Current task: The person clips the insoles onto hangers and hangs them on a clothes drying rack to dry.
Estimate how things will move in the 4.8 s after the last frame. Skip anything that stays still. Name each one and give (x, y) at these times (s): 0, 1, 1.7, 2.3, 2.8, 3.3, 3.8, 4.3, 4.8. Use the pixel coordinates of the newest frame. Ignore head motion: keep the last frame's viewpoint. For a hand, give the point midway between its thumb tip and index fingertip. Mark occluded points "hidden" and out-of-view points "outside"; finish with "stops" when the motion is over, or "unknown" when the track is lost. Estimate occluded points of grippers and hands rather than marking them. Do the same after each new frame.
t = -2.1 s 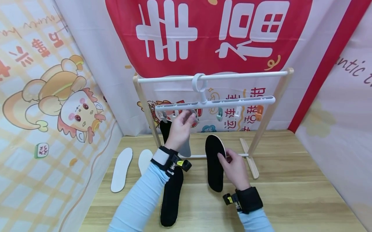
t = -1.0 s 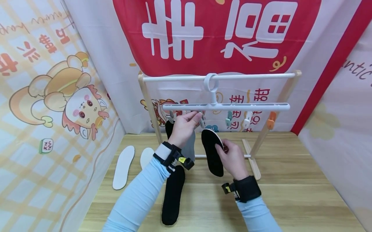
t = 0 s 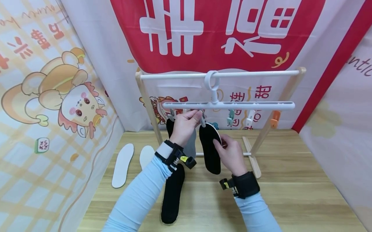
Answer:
black insole: (210, 148) (208, 147) (208, 145) (206, 143) (205, 141) (203, 137) stops
left hand: (199, 110) (200, 110) (200, 112) (197, 116) (195, 119) (188, 126) (178, 138) (165, 153) (154, 169)
right hand: (211, 140) (210, 137) (210, 138) (210, 138) (210, 137) (208, 137) (210, 138) (216, 143) (224, 157)

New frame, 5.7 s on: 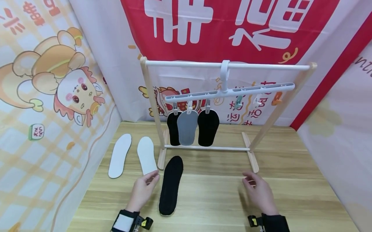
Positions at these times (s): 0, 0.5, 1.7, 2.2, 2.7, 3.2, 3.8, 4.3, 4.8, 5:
black insole: (171, 185) (171, 185) (173, 186) (174, 192) (173, 194) (167, 191) (154, 178) (171, 182) (199, 191) (200, 188)
left hand: (156, 173) (161, 170) (170, 165) (172, 166) (169, 169) (158, 169) (140, 164) (160, 172) (189, 178) (190, 175)
right hand: (240, 175) (248, 176) (252, 160) (250, 145) (248, 134) (247, 128) (239, 109) (231, 96) (225, 93) (224, 91)

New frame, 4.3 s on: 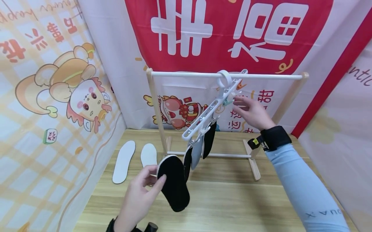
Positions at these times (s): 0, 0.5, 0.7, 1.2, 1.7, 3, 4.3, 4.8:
black insole: (174, 182) (200, 192) (201, 190) (204, 181) (204, 177) (208, 156) (218, 147) (226, 148)
white clip hanger: (220, 101) (221, 101) (221, 100) (221, 101) (220, 102) (224, 102) (230, 103) (229, 104)
left hand: (163, 173) (191, 180) (192, 177) (195, 169) (195, 165) (201, 141) (213, 130) (218, 132)
right hand: (230, 103) (225, 100) (224, 98) (225, 98) (226, 99) (231, 106) (233, 108) (234, 108)

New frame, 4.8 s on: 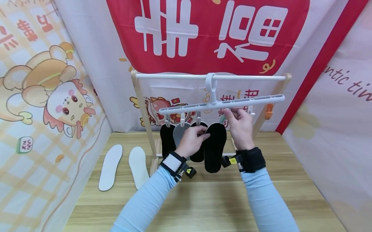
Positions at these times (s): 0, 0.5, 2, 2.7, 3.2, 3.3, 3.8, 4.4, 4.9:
black insole: (214, 148) (218, 146) (217, 143) (218, 140) (218, 140) (219, 140) (218, 127) stops
left hand: (207, 132) (210, 131) (209, 129) (207, 130) (205, 132) (204, 132) (197, 135) (179, 140) (158, 152)
right hand: (221, 108) (222, 107) (219, 109) (218, 110) (219, 111) (220, 111) (222, 113) (222, 117) (231, 128)

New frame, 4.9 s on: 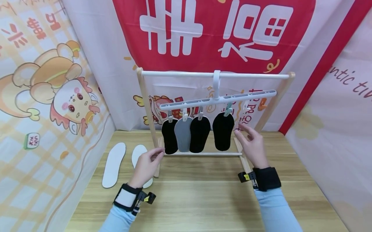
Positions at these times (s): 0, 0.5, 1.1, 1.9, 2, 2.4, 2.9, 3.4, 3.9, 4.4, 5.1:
white insole: (140, 161) (140, 161) (140, 161) (140, 161) (140, 161) (146, 164) (148, 165) (147, 165) (148, 159) (156, 168) (180, 189)
left hand: (161, 150) (140, 160) (133, 169) (131, 156) (133, 154) (136, 151) (136, 155) (133, 154) (131, 147) (136, 159) (167, 180)
right hand: (234, 127) (239, 150) (237, 170) (234, 175) (234, 176) (234, 177) (236, 177) (240, 173) (248, 146) (246, 123) (229, 90)

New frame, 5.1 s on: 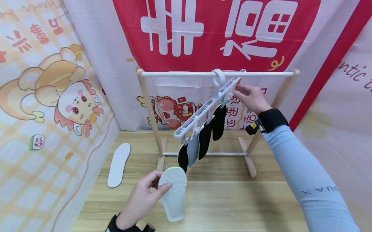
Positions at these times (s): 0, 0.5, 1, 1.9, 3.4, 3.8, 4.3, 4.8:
white insole: (173, 193) (183, 196) (182, 194) (183, 194) (208, 169) (221, 162) (230, 153) (232, 151)
left hand: (168, 180) (178, 184) (178, 182) (180, 180) (202, 155) (214, 148) (225, 138) (228, 136)
right hand: (232, 89) (228, 87) (228, 90) (237, 95) (243, 108) stops

